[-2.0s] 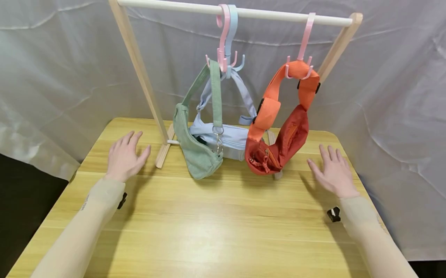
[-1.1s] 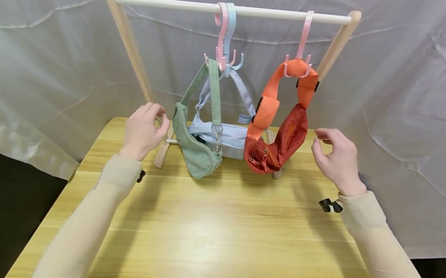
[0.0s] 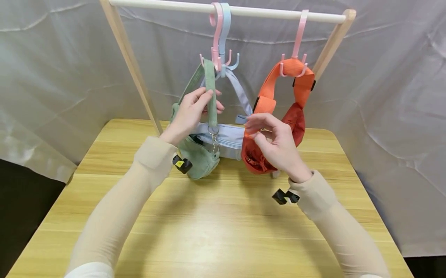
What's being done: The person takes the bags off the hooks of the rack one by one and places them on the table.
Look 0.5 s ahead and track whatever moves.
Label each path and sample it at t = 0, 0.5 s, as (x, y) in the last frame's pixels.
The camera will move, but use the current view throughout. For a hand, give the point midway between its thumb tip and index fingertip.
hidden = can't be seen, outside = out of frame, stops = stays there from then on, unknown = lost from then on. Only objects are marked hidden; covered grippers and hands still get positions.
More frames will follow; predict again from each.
green shoulder bag: (198, 156) (189, 158)
right hand: (253, 127) (234, 118)

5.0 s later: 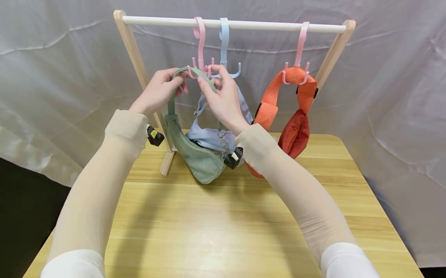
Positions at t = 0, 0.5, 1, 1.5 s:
left hand: (190, 78) (191, 79) (185, 77) (186, 70)

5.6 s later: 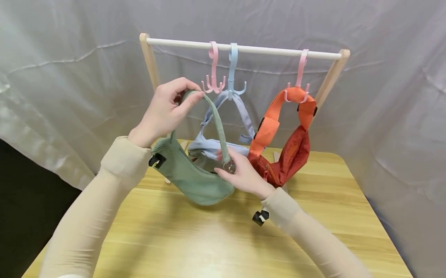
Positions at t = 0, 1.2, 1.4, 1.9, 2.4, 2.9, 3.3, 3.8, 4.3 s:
green shoulder bag: (193, 180) (189, 188) (189, 190) (186, 194) (185, 197) (186, 197) (187, 195) (188, 191) (187, 188)
left hand: (204, 96) (187, 106) (180, 108) (173, 119) (173, 137) (172, 145) (172, 149) (158, 146) (153, 154)
right hand: (217, 163) (216, 183) (215, 184) (213, 187) (213, 183) (215, 181) (213, 179) stops

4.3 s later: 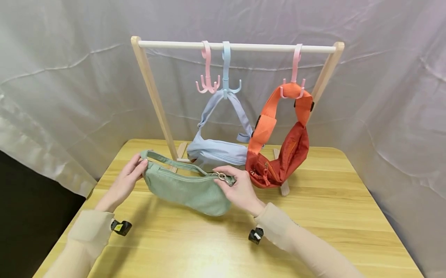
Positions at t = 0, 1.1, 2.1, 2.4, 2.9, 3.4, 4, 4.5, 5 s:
green shoulder bag: (187, 190) (187, 194) (181, 183) (179, 183) (176, 182) (171, 182) (166, 184) (162, 184) (156, 187)
left hand: (151, 157) (164, 166) (150, 168) (151, 165) (146, 158) (145, 154) (140, 158) (138, 160) (134, 160)
right hand: (214, 177) (213, 178) (213, 182) (217, 183) (217, 176) (215, 172) (206, 167) (202, 166) (194, 172)

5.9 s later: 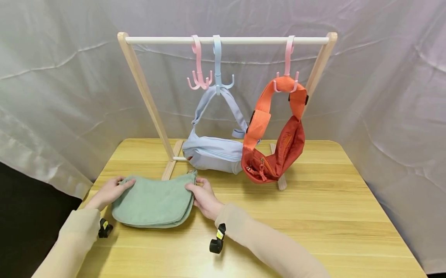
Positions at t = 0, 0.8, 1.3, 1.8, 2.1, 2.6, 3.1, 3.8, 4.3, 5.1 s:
left hand: (132, 180) (136, 187) (134, 188) (134, 189) (133, 189) (131, 187) (131, 188) (129, 185) (131, 175) (156, 159)
right hand: (191, 182) (195, 189) (196, 190) (195, 194) (194, 195) (191, 196) (191, 195) (193, 193) (194, 194) (199, 189)

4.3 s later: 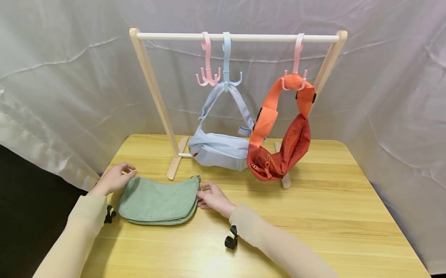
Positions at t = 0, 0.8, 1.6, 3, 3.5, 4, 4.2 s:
left hand: (138, 170) (162, 154) (190, 138) (214, 119) (217, 114) (221, 110) (223, 109)
right hand: (199, 190) (204, 185) (217, 171) (241, 146) (230, 134) (233, 128) (236, 128)

